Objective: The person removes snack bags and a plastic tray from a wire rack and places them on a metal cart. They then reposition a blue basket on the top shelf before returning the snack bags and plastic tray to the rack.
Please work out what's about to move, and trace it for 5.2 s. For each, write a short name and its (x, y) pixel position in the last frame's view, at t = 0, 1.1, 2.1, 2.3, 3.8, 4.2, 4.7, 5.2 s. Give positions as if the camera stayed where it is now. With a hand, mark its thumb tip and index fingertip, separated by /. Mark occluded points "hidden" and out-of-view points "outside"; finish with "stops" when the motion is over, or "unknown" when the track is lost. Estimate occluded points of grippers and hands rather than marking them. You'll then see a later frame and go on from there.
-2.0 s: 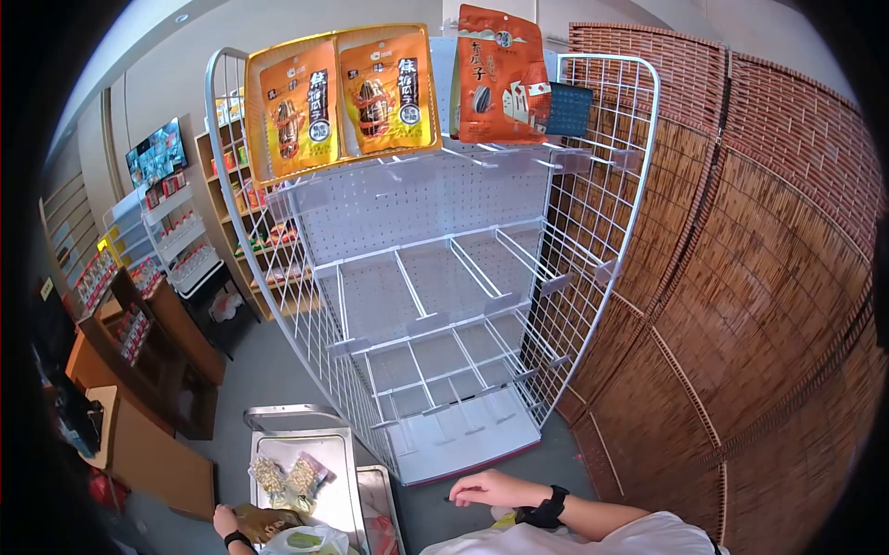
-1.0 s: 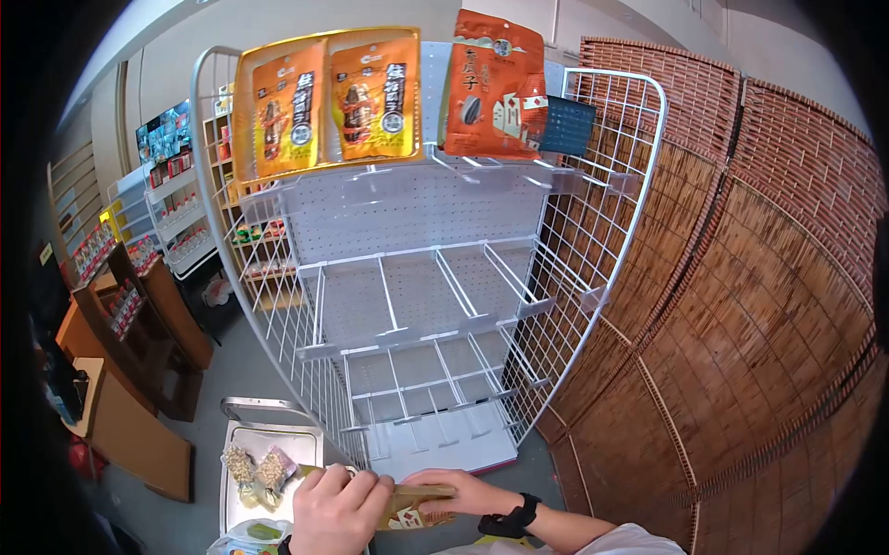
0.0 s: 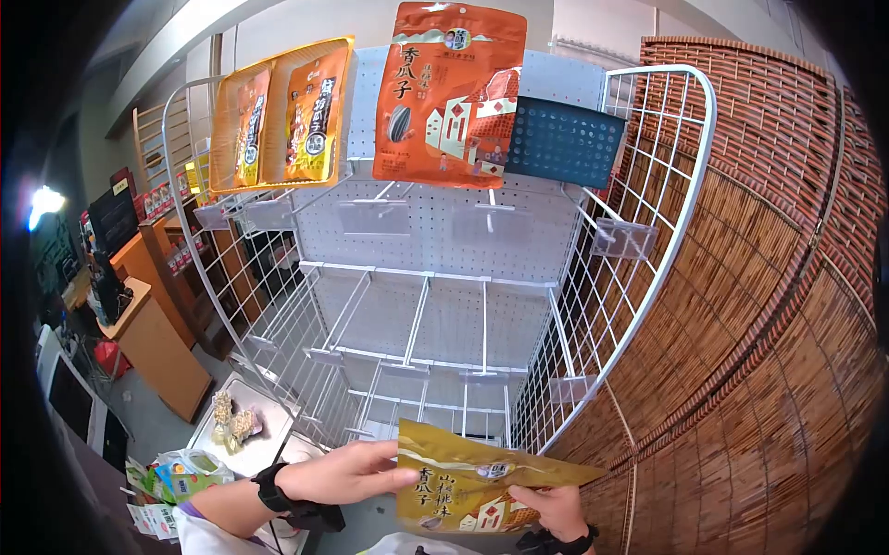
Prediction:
olive-yellow sunflower seed bag: (479, 481) (493, 286) (577, 99) (582, 100) (561, 104) stops
left hand: (411, 476)/(427, 460) (353, 224)/(358, 255) (523, 33)/(533, 55) (525, 35)/(533, 58) (484, 40)/(453, 36) (377, 499)/(392, 481) outside/(342, 549) outside/(255, 554)
right hand: (511, 492)/(514, 468) (585, 466)/(578, 428) (592, 508)/(581, 501) (587, 504)/(577, 497) (562, 499)/(554, 495) (494, 515)/(492, 516) (479, 547)/(483, 551) outside

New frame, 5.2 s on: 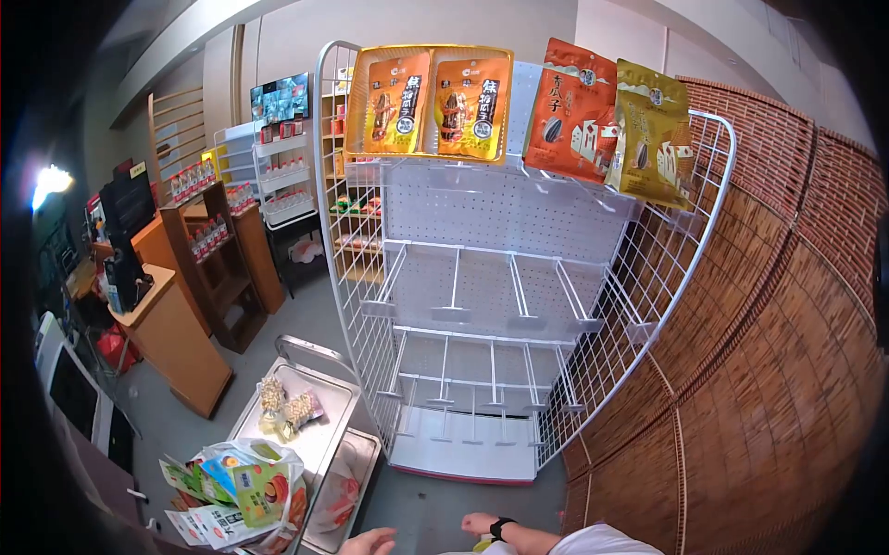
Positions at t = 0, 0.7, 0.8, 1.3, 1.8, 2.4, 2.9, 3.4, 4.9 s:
olive-yellow sunflower seed bag: (651, 135) (651, 135) (651, 135) (650, 136) (646, 133) (654, 132) (660, 124) (637, 122) (633, 131)
left hand: (389, 544)/(390, 531) (449, 157)/(444, 146) (514, 105)/(499, 100) (559, 88)/(531, 78) (535, 86)/(524, 81) (532, 93)/(515, 82) (535, 93)/(520, 82) (518, 94)/(506, 85) (528, 87)/(504, 90)
right hand: (461, 525)/(465, 527) (574, 379)/(569, 371) (650, 300)/(645, 295) (689, 143)/(698, 138) (682, 140)/(677, 144) (691, 142)/(686, 148) (697, 138)/(692, 140) (674, 125)/(672, 133) (677, 114)/(678, 113)

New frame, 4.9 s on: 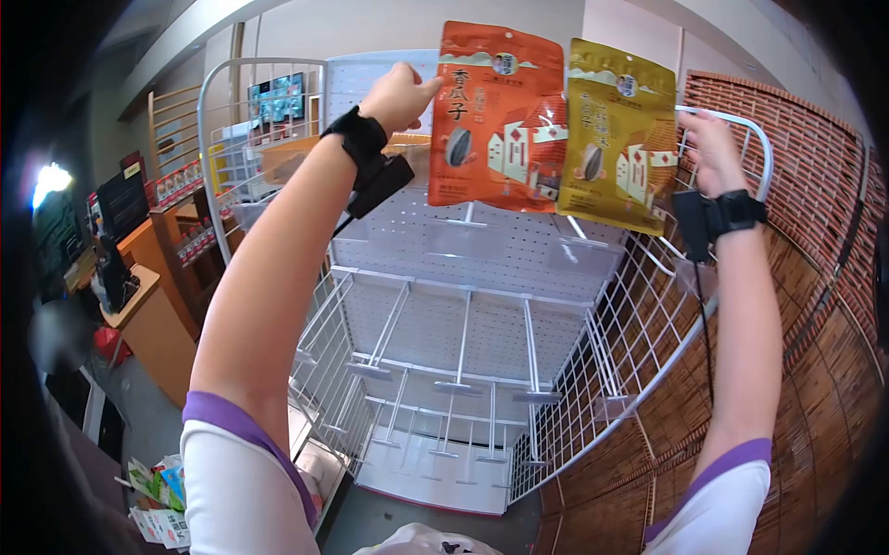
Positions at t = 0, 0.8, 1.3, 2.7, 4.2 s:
olive-yellow sunflower seed bag: (620, 136) (611, 107) stops
yellow plastic tray with two orange snack packets: (317, 157) (350, 159) (312, 127) (349, 118) (345, 117)
left hand: (441, 81)/(414, 89) (320, 164)/(339, 146) (303, 193)/(307, 175) (306, 197)/(314, 193) (384, 489)/(390, 486)
right hand: (680, 109)/(683, 108) (402, 135)/(399, 114) (357, 100)/(372, 88) (387, 58)/(387, 46) (506, 542)/(507, 542)

